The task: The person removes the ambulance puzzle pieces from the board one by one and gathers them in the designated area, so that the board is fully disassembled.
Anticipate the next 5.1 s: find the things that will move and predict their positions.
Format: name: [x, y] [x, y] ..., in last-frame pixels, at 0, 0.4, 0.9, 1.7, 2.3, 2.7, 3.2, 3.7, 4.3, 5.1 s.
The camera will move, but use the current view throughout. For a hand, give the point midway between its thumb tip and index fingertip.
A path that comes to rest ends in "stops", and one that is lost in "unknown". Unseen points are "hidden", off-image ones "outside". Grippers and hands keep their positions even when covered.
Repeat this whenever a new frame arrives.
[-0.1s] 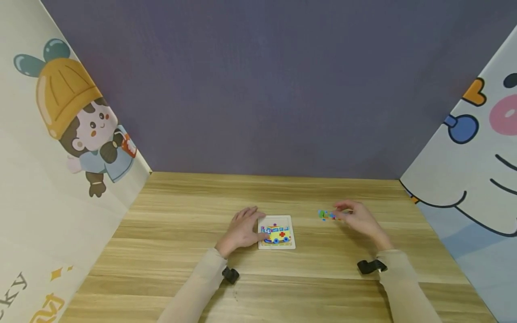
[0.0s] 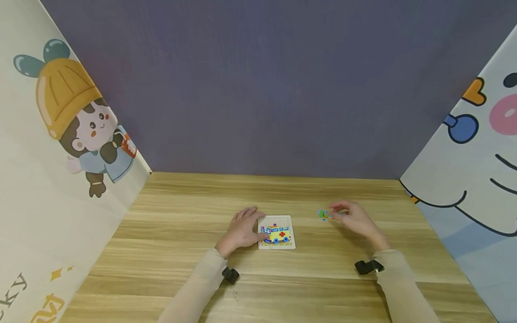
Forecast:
right hand: [333, 211] [315, 216] [299, 220] [272, 231] [266, 234] [267, 234] [267, 235] [268, 234] stops

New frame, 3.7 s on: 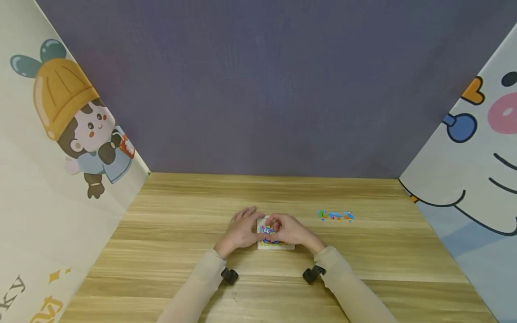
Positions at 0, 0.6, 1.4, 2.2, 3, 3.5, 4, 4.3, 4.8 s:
ambulance windshield puzzle piece: [265, 231] [265, 229] [265, 229] [267, 226] [280, 228] [291, 229] [304, 228] [310, 228] [317, 230]
right hand: [267, 234] [269, 231] [269, 231] [270, 226] [284, 225] [294, 225] [309, 224] [315, 226] [324, 229]

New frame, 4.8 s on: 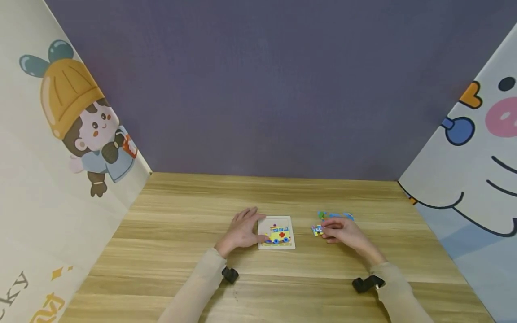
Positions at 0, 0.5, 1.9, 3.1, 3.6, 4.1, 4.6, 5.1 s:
right hand: [324, 230] [333, 229] [332, 226] [293, 227] [282, 227] [277, 231] stops

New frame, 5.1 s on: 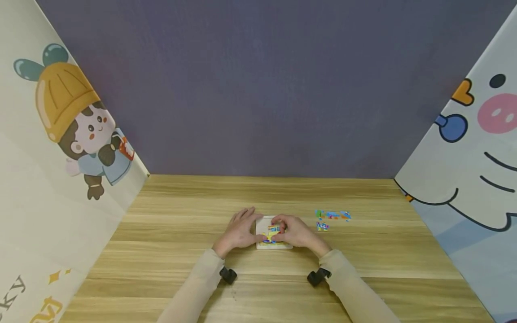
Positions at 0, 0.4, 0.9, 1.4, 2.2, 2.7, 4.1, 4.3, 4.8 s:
ambulance siren puzzle piece: [273, 231] [273, 230] [274, 230] [272, 230] [280, 227] [289, 223] [317, 223] [323, 224] [334, 223]
right hand: [273, 233] [273, 233] [273, 233] [271, 232] [285, 228] [295, 223] [323, 221] [329, 221] [340, 220]

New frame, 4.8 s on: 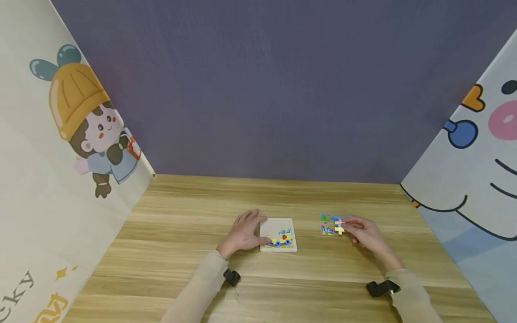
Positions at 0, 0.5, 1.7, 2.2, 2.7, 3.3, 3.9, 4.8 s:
right hand: [346, 224] [348, 229] [346, 232] [342, 226] [328, 223] [310, 226] [294, 228] [289, 231]

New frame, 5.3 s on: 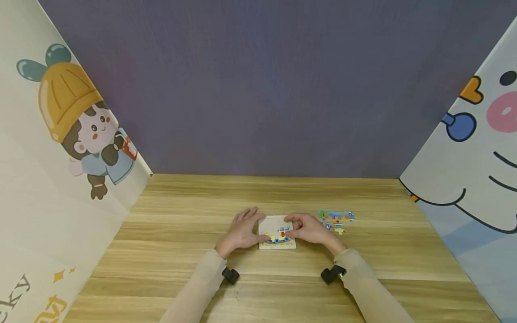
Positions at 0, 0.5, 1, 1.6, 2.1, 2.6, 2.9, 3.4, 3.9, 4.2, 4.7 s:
red cross puzzle piece: [284, 231] [285, 231] [285, 231] [284, 231] [285, 231] [286, 230] [290, 230] [293, 232] [303, 231] [310, 230] [321, 229]
right hand: [287, 230] [286, 234] [288, 235] [287, 235] [287, 234] [290, 231] [293, 231] [298, 232] [308, 232] [316, 232] [327, 229]

